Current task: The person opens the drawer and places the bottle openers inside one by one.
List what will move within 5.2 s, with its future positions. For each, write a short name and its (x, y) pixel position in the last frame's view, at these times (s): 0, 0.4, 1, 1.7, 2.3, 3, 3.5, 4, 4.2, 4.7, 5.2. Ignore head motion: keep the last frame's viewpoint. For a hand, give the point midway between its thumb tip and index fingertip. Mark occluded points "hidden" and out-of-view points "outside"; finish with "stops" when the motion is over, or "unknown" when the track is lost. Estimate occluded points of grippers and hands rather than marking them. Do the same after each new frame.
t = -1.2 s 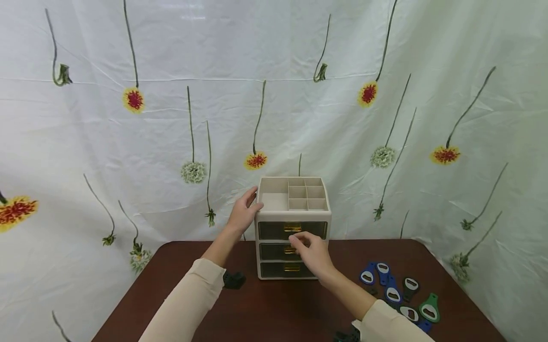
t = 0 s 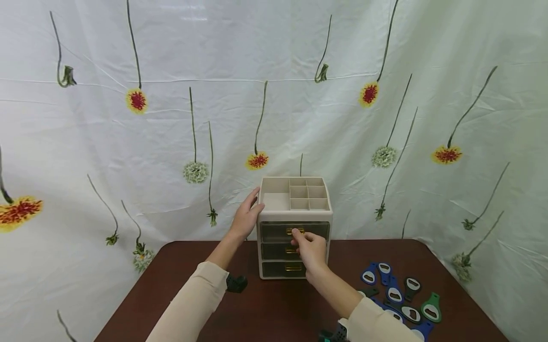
top translucent drawer with gold handle: (295, 231) (295, 234) (296, 239) (296, 246) (296, 253) stops
blue bottle opener: (384, 330) (384, 330) (384, 330) (384, 330) (384, 330) (384, 330) (384, 330) (381, 328) (379, 327) (380, 318) (372, 280)
right hand: (281, 236) (282, 239) (283, 248) (284, 259) (283, 269) (320, 290) (352, 292) (362, 325) (362, 329) (368, 318) (360, 282)

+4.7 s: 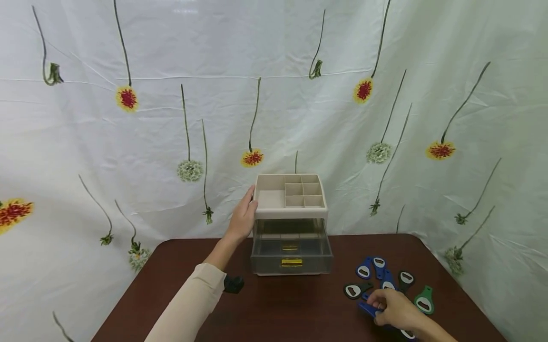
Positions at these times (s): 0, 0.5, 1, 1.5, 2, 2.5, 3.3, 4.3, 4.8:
blue bottle opener: (374, 313) (366, 276) (348, 236) (308, 222) (282, 228) (273, 233) (279, 241) stops
right hand: (362, 313) (354, 278) (332, 238) (295, 224) (270, 230) (261, 232) (286, 225) (338, 239) (353, 264)

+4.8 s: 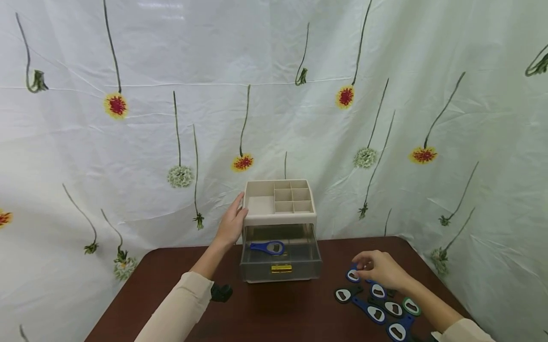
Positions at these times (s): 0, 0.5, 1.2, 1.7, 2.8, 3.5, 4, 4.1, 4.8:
blue bottle opener: (371, 311) (371, 311) (364, 305) (365, 284) (290, 232) (262, 248) (265, 260) stops
right hand: (342, 269) (347, 293) (348, 305) (349, 285) (274, 232) (247, 247) (249, 239) (252, 239) (289, 236)

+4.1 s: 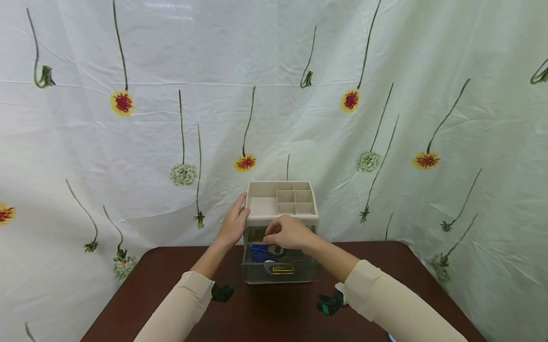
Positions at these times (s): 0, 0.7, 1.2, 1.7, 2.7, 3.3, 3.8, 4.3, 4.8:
black bottle opener: (390, 311) (390, 311) (390, 311) (390, 311) (386, 310) (386, 309) (386, 310) (380, 292) (373, 263)
right hand: (253, 240) (291, 237) (322, 251) (349, 280) (374, 311) (374, 310) (375, 311) (369, 294) (361, 266)

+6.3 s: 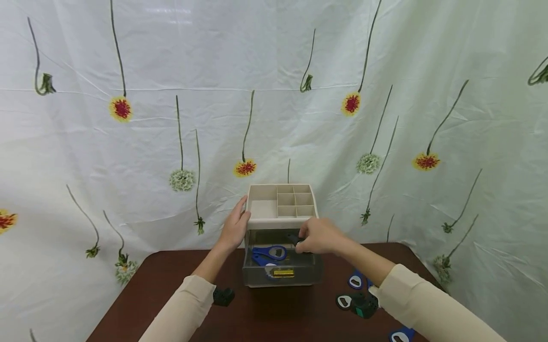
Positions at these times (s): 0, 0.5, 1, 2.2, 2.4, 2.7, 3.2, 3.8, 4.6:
top translucent drawer with gold handle: (283, 261) (283, 261) (283, 261) (284, 258) (284, 257) (284, 253) (284, 248) (282, 243) (281, 237)
black bottle opener: (297, 241) (297, 253) (297, 253) (297, 253) (297, 253) (297, 253) (297, 253) hidden hidden
right hand: (288, 245) (290, 237) (289, 251) (271, 273) (271, 270) (272, 265) (269, 254) (269, 247) (269, 238)

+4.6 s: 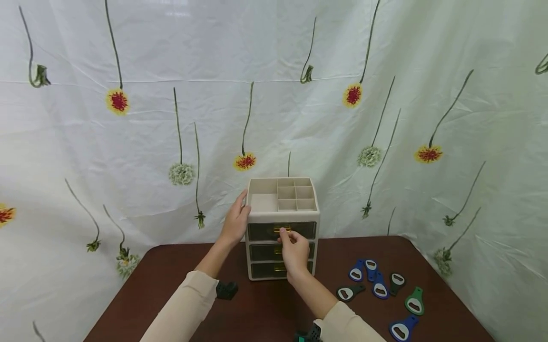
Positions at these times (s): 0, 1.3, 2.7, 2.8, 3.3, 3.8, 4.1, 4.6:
middle translucent drawer with gold handle: (281, 252) (282, 252) (282, 254) (282, 256) (282, 261) (283, 267) (282, 270) (282, 273)
right hand: (269, 233) (272, 255) (272, 257) (273, 258) (272, 266) (273, 274) (272, 278) (272, 285)

